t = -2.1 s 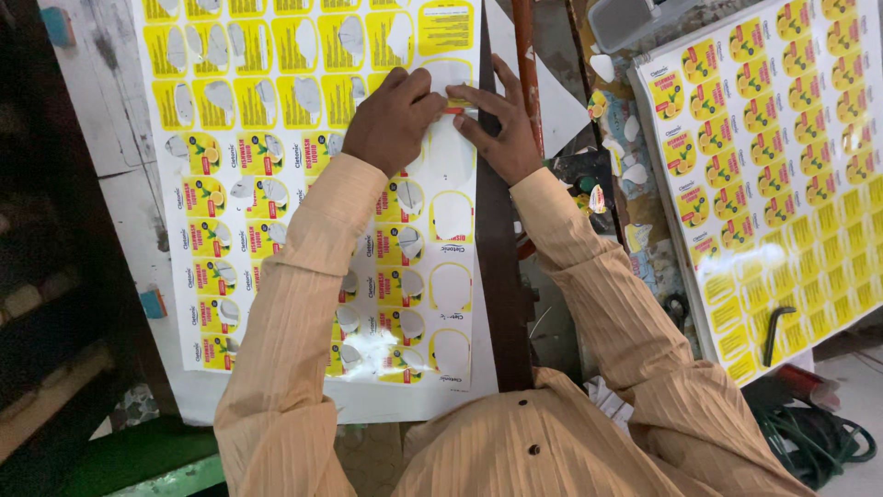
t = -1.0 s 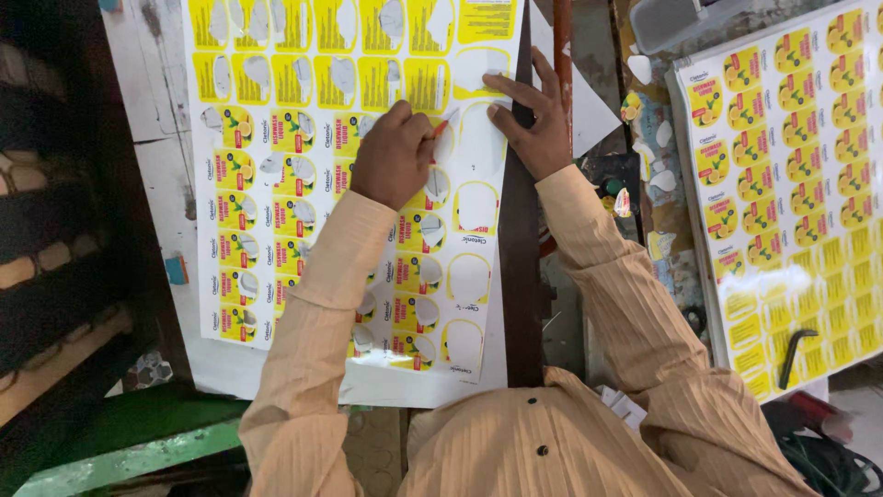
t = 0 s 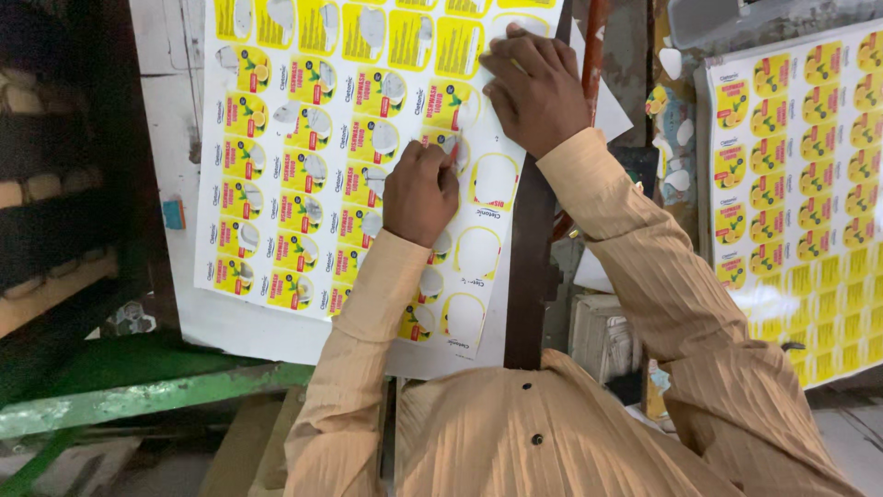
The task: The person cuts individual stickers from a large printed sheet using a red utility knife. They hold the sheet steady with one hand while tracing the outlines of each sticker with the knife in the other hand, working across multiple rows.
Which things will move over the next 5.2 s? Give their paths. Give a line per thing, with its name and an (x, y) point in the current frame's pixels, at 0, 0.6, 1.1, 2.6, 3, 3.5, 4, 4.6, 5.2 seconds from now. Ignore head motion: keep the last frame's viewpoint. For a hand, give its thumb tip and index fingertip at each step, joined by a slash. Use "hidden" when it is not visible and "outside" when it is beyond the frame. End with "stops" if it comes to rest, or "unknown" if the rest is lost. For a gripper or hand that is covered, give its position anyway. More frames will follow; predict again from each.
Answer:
large printed yellow sticker sheet with cut-outs: (375, 110) (376, 114) (376, 118) (372, 132) (420, 84) (413, 98) (405, 96) (414, 99) (413, 85)
red utility knife: (450, 155) (466, 179) (457, 197) (480, 206) (477, 203) (497, 236) (478, 261) (443, 174) (440, 173)
large white sticker-paper offcut: hidden hidden hidden hidden hidden hidden hidden (529, 158) (595, 200)
left hand: (453, 162)/(448, 158) (471, 187)/(461, 186) (459, 209)/(449, 208) (486, 214)/(473, 211) (474, 211)/(466, 203) (508, 227)/(497, 228) (486, 271)/(474, 272) (457, 165)/(442, 159) (456, 165)/(441, 161)
right hand: (481, 81)/(472, 47) (458, 114)/(472, 52) (458, 113)/(470, 52) (446, 163)/(405, 148) (472, 145)/(446, 108) (457, 149)/(430, 129) (485, 129)/(462, 81) (513, 170)/(546, 120) (607, 201)/(612, 173)

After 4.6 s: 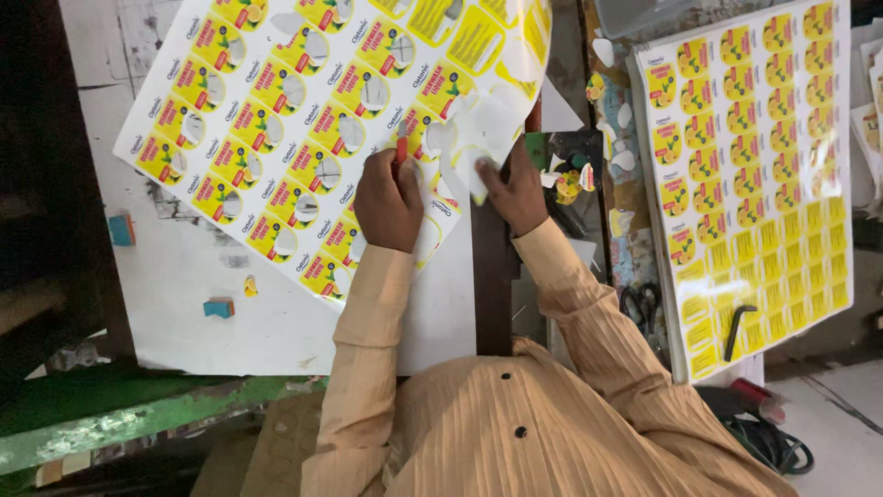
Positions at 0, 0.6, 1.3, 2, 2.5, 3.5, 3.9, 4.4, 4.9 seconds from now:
large printed yellow sticker sheet with cut-outs: (366, 83) (363, 69) (349, 90) stops
red utility knife: (400, 155) (398, 155) (400, 197) (408, 215) (387, 227) (409, 160) (389, 162) (420, 198) (425, 210)
large white sticker-paper offcut: (481, 135) (550, 177) hidden hidden hidden hidden hidden hidden hidden
left hand: (413, 145)/(398, 139) (412, 145)/(398, 143) (403, 208)/(395, 200) (404, 231)/(400, 226) (381, 240)/(377, 233) (389, 162)/(399, 156) (373, 175)/(378, 161) (426, 203)/(415, 206) (434, 219)/(424, 218)
right hand: (467, 147)/(494, 98) (560, 176)/(562, 150) (429, 193)/(421, 131) (434, 194)/(421, 137) (432, 197)/(416, 143) (434, 199)/(415, 143) (432, 199)/(414, 142) (427, 165)/(410, 142) (425, 160)/(404, 140)

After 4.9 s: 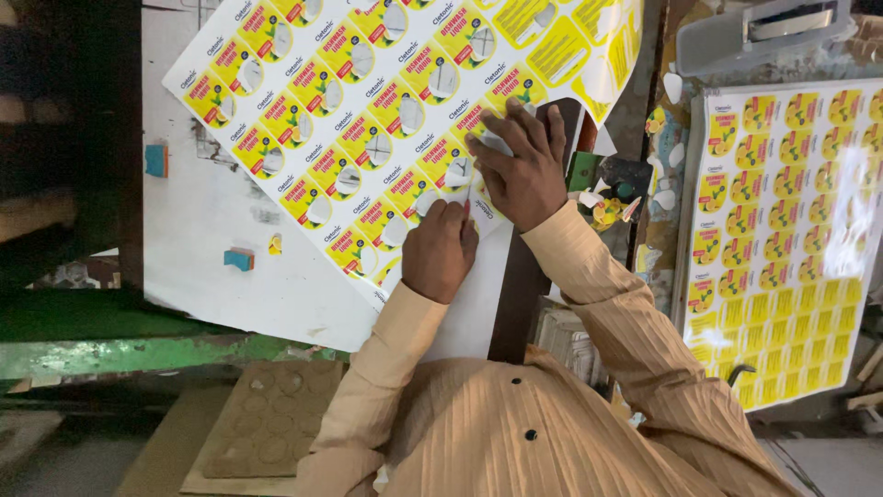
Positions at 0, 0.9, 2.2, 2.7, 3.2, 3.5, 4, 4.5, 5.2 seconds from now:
red utility knife: (465, 211) (453, 208) (440, 198) (449, 185) (376, 169) (374, 172) (361, 169) (388, 227) (417, 229)
left hand: (472, 221)/(462, 219) (454, 222)/(452, 202) (454, 226)/(463, 222) (442, 201)/(449, 200) (398, 186)/(410, 184) (399, 191)/(409, 187) (386, 189)/(402, 181) (391, 238)/(381, 231) (425, 237)/(410, 235)
right hand: (478, 162)/(464, 138) (482, 163)/(482, 156) (493, 221)/(479, 198) (493, 225)/(473, 193) (497, 223)/(474, 197) (464, 211)/(446, 188) (442, 217)/(430, 177) (444, 217)/(430, 182) (441, 220)/(425, 188)

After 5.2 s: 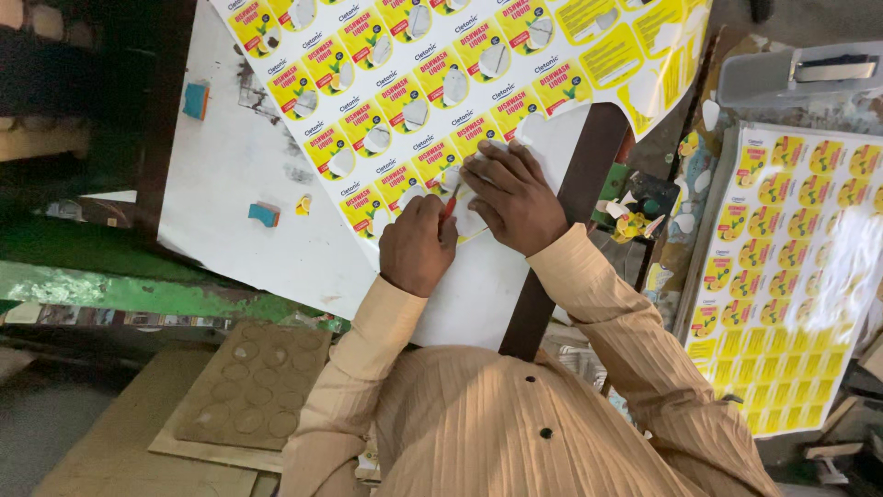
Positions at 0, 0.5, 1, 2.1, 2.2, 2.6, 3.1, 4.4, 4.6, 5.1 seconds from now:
large printed yellow sticker sheet with cut-outs: (480, 58) (481, 57) (481, 63) (481, 67) (482, 65) (478, 61) (478, 59) (465, 83) stops
red utility knife: (447, 211) (467, 220) (460, 227) (466, 257) (470, 258) (468, 283) (436, 176) (435, 262) (446, 262) (454, 307)
left hand: (453, 220)/(439, 216) (473, 227)/(462, 228) (465, 227)/(452, 230) (475, 251)/(461, 255) (481, 259)/(467, 263) (472, 286)/(461, 287) (453, 185)/(439, 153) (445, 268)/(433, 260) (457, 256)/(444, 258) (459, 312)/(452, 305)
right hand: (474, 205)/(464, 171) (480, 199)/(463, 170) (464, 181)/(454, 136) (465, 178)/(455, 141) (466, 179)/(456, 143) (469, 179)/(460, 147) (495, 260)/(487, 218) (466, 242)/(444, 222) stops

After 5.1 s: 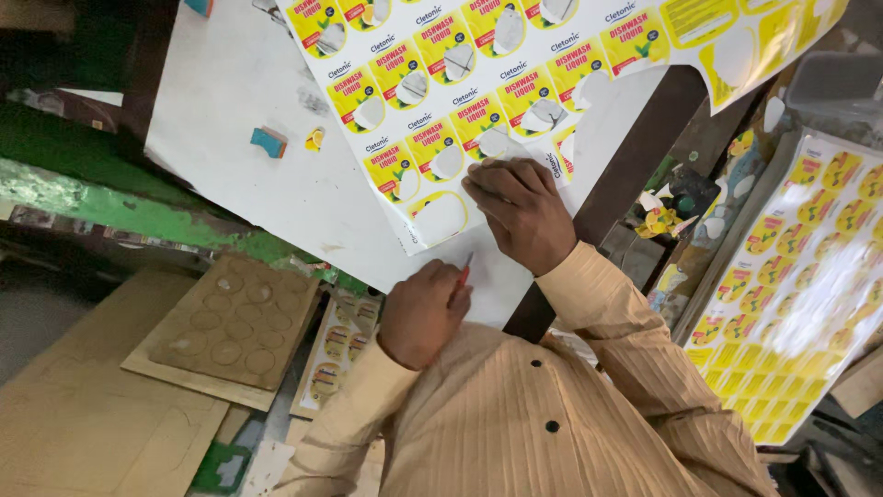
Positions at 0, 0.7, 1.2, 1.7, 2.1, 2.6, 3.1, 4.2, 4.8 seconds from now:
large printed yellow sticker sheet with cut-outs: (517, 28) (527, 21) (517, 23) (516, 25) (514, 27) (516, 16) (556, 23) (515, 29) (523, 24)
red utility knife: (461, 279) (444, 201) (427, 221) (415, 255) (427, 261) (392, 224) (402, 165) (421, 225) (371, 266)
small white and yellow sticker cut-out: hidden hidden hidden hidden hidden hidden hidden (463, 242) (375, 309)
left hand: (466, 286)/(459, 277) (440, 209)/(440, 200) (424, 233)/(419, 226) (418, 263)/(411, 259) (430, 263)/(422, 264) (397, 233)/(387, 222) (411, 172)/(399, 164) (452, 230)/(437, 230) (395, 292)/(387, 285)
right hand: (488, 208)/(465, 183) (475, 213)/(464, 182) (460, 217)/(450, 175) (453, 214)/(444, 177) (445, 224)/(447, 176) (445, 260)/(442, 207) (498, 310)/(484, 276) (488, 250)/(481, 213) (491, 247)/(482, 215)

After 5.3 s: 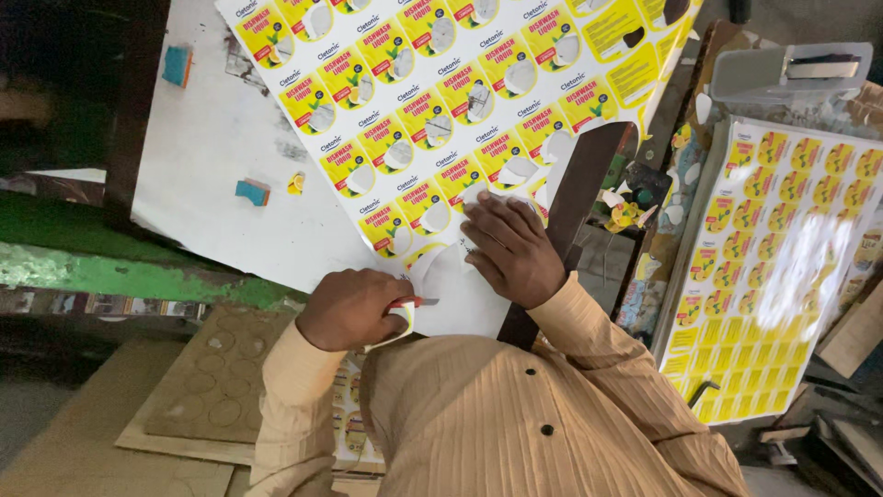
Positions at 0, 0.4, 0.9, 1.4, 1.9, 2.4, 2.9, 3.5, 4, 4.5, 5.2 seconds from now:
large printed yellow sticker sheet with cut-outs: (466, 48) (461, 51) (465, 55) (462, 66) (463, 62) (459, 64) (462, 59) (462, 62) (462, 58) (465, 52) (459, 64)
red utility knife: (406, 301) (415, 231) (449, 225) (432, 256) (445, 250) (442, 265) (409, 241) (417, 212) (429, 215) (411, 244) (358, 269)
left hand: (391, 314)/(396, 296) (408, 247)/(409, 220) (446, 237)/(447, 220) (437, 261)/(428, 252) (452, 255)/(442, 253) (442, 280)/(439, 274) (400, 256)/(404, 248) (398, 237)/(416, 223) (448, 244)/(435, 209) (430, 241)/(430, 232) (373, 271)/(366, 250)
right hand: (472, 258)/(469, 229) (484, 241)/(476, 222) (512, 203)/(495, 188) (471, 234)/(451, 211) (467, 239)/(452, 212) (465, 241)/(453, 211) (461, 249)/(452, 210) (461, 248)/(452, 211) (458, 245)/(456, 194) (462, 246)/(455, 194) (456, 255)/(438, 224)

